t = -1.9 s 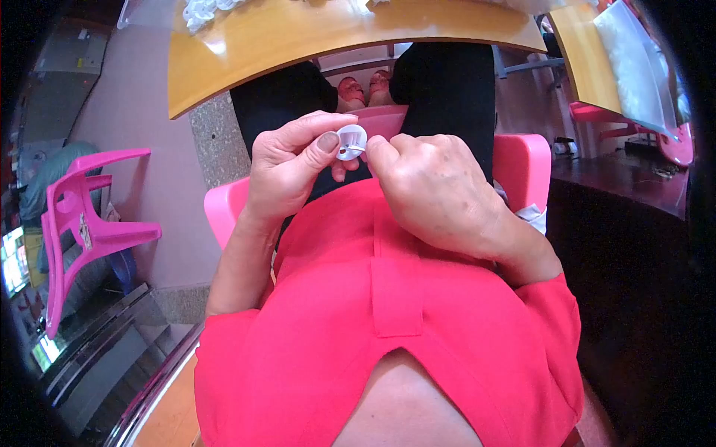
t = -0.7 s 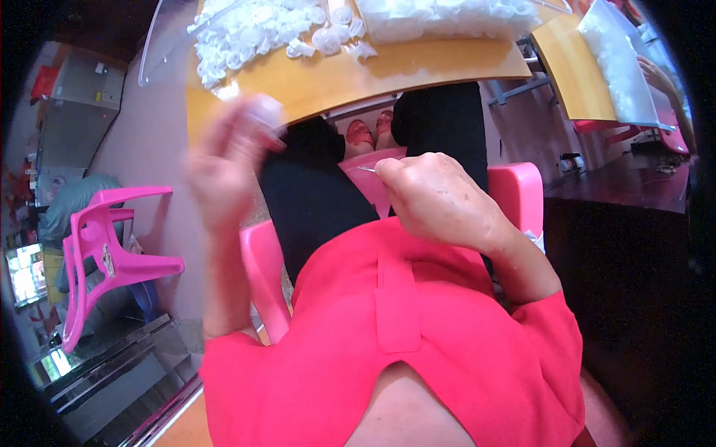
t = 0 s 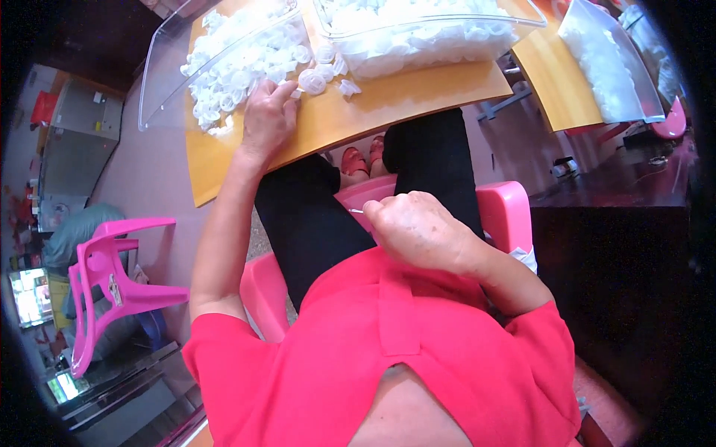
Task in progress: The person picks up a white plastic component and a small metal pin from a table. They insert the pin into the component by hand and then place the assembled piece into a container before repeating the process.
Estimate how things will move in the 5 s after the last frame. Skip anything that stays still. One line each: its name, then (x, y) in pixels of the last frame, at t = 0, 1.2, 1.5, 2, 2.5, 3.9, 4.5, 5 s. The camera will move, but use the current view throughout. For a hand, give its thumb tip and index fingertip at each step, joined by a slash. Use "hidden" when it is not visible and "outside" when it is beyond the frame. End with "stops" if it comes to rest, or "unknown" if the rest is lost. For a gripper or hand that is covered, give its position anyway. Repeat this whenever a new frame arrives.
thin metal pin tool: (356, 211) (339, 205) (341, 224) (337, 227) (335, 219) (350, 222) (354, 221) (356, 226)
round white plastic component: hidden (322, 222) (314, 224) (318, 228) (320, 222) (337, 228) (340, 226) (344, 227)
left hand: (292, 101)/(296, 88) (321, 239)/(319, 201) (304, 235)/(309, 200) (314, 239)/(318, 209) (309, 232)/(315, 201) (339, 238)/(336, 214) (334, 237)/(340, 209) (332, 227)/(341, 202)
right hand: (388, 228)/(389, 223) (346, 226)/(335, 224) (366, 233)/(340, 219) (366, 238)/(340, 227) (357, 235)/(344, 236) (379, 238)/(366, 228) (378, 234)/(370, 232) (382, 232)/(378, 232)

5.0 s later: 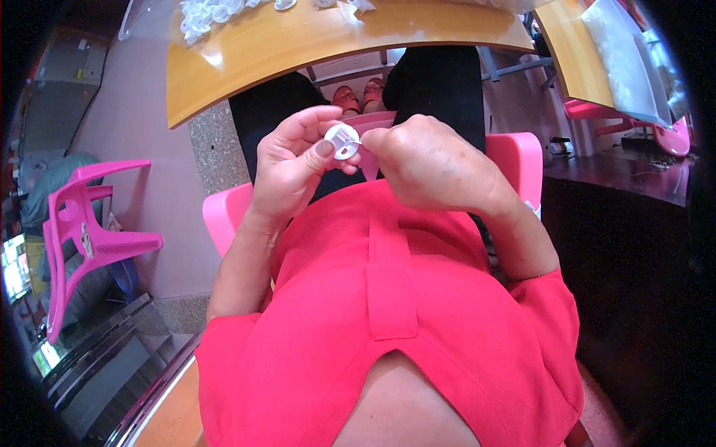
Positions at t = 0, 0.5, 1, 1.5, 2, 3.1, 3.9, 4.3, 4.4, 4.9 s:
thin metal pin tool: (356, 143) (352, 104) (351, 102) (339, 125) hidden (334, 130) (341, 140) (350, 141) (349, 135) (346, 144)
round white plastic component: (341, 142) (345, 136) (342, 139) (333, 151) (334, 131) (315, 124) (329, 134) (341, 134) (332, 132) (338, 138)
left hand: (327, 139)/(340, 113) (319, 123)/(344, 132) (341, 161)/(343, 130) (349, 175)/(338, 134) (313, 135)/(336, 109) (320, 145)/(304, 106) (340, 154)/(329, 127) (340, 153)/(339, 130) (331, 148)/(332, 121) (325, 148)/(335, 122)
right hand: (387, 152)/(381, 153) (360, 127)/(357, 126) (362, 135)/(358, 122) (356, 153)/(347, 133) (352, 150)/(352, 134) (346, 150)/(336, 156) (362, 163)/(361, 155) (383, 161)/(381, 158) (382, 156)/(381, 154) (371, 162)/(371, 157)

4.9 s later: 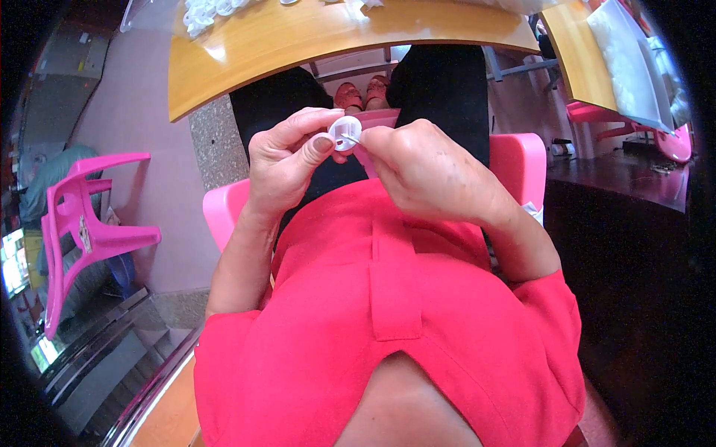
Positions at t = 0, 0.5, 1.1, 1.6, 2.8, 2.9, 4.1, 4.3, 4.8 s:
thin metal pin tool: (352, 140) (363, 123) (376, 104) (376, 92) (350, 154) (350, 154) (342, 138) (345, 140) (351, 151)
round white plastic component: (345, 133) (354, 147) hidden hidden hidden hidden hidden hidden hidden
round white plastic component: (371, 2) (371, 2) (371, 2) outside (333, 146) (331, 146) (325, 141) (329, 143) (339, 154)
left hand: (331, 143)/(341, 117) (350, 142)/(357, 132) unknown
right hand: (377, 158)/(376, 154) (382, 173)/(383, 161) (410, 138)/(404, 119) (410, 121)/(404, 107) (382, 179)/(371, 160) (385, 176)/(366, 154) (381, 161)/(353, 134) (385, 164)/(355, 132) (382, 177)/(373, 159)

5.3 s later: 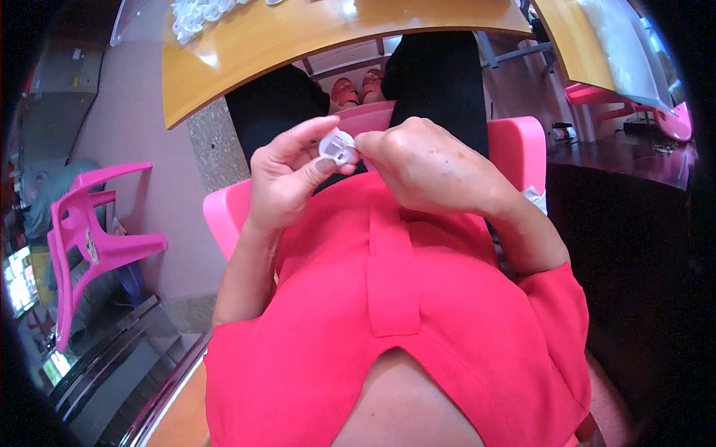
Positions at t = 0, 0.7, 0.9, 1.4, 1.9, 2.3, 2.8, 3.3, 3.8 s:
thin metal pin tool: (349, 145) (351, 151) (357, 157) (340, 134) (340, 143) (346, 145) (355, 146) (353, 144) (351, 160)
round white plastic component: (337, 146) (340, 153) (347, 159) (322, 131) (326, 139) (348, 161) (337, 150) stops
left hand: (335, 166)/(336, 124) (338, 166)/(339, 134) (341, 170)/(344, 138) (330, 149)/(313, 110) (337, 155)/(323, 123) (351, 178)/(355, 151) (343, 172)/(339, 135) (329, 173)/(327, 126) (339, 171)/(338, 131)
right hand: (385, 166)/(380, 164) (389, 168)/(379, 155) (388, 165)/(379, 159) (356, 148)/(349, 154) (363, 163)/(359, 159) (389, 179)/(382, 166) (392, 168)/(382, 152) (400, 162)/(388, 151) (387, 174)/(373, 151)

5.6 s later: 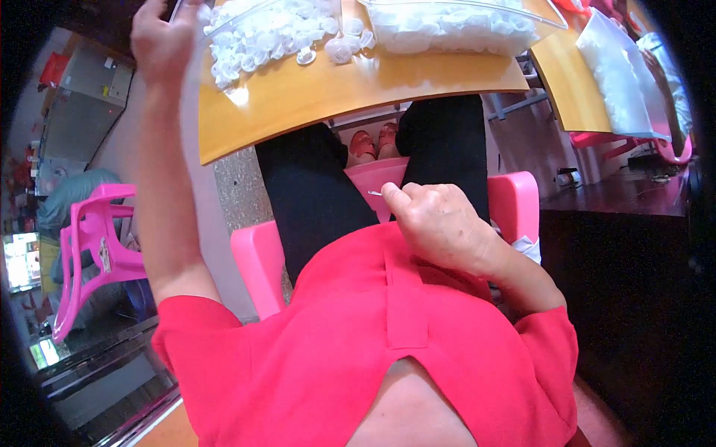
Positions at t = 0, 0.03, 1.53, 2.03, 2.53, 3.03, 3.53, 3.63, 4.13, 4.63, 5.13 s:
thin metal pin tool: (375, 193) (378, 190) (386, 166) (385, 159) (382, 163) (368, 191) (367, 188) (371, 183) (373, 182) (375, 187) (384, 199)
round white plastic component: (305, 56) (305, 56) (366, 186) (384, 196) (372, 193) (356, 185) (358, 186) (359, 186) (361, 184) (365, 191) (374, 202)
left hand: (180, 7)/(167, 1) (211, 4)/outside (340, 181)/(365, 169) (359, 202)/(365, 189) (360, 204)/(367, 172) (352, 207)/(355, 162) (356, 209)/(359, 166) (357, 207)/(360, 166) (358, 202)/(360, 162) (365, 208)/(367, 171) (373, 216)/(380, 186)
right hand: (402, 216)/(401, 206) (404, 213)/(403, 202) (384, 190)/(381, 188) (392, 188)/(385, 171) (399, 186)/(388, 168) (398, 208)/(373, 188) (397, 210)/(378, 193) (396, 205)/(375, 187) (408, 203)/(386, 184) (409, 207)/(384, 184) (412, 213)/(392, 200)

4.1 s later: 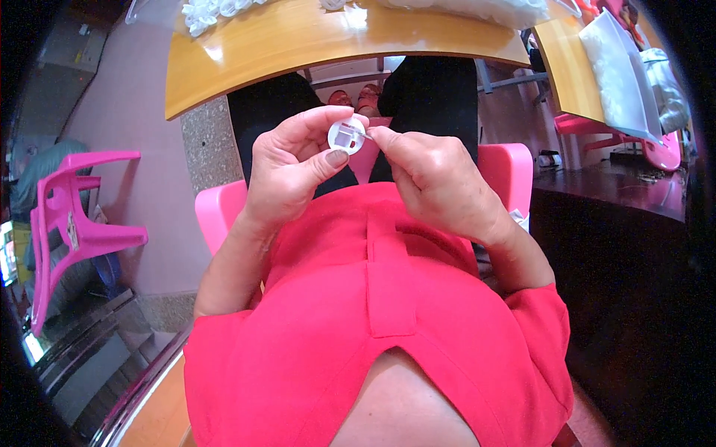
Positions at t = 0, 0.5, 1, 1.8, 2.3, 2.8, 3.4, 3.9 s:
thin metal pin tool: (361, 134) (363, 140) (372, 156) (369, 146) (367, 146) (363, 134) (358, 144) hidden
round white plastic component: (346, 136) (351, 144) (360, 158) (360, 149) (357, 148) (348, 132) (349, 138) (360, 156)
left hand: (345, 155)/(348, 109) (352, 162)/(356, 120) (359, 173)/(369, 139) (357, 168)/(365, 128) (358, 166)/(360, 126) (353, 150)/(346, 109) (355, 155)/(350, 116) (360, 169)/(364, 144)
right hand: (401, 160)/(376, 136) (401, 165)/(374, 137) (403, 173)/(381, 157) (402, 167)/(398, 161) (398, 172)/(386, 157) (377, 150)/(364, 154) (379, 171)/(372, 163) (389, 181)/(391, 164)

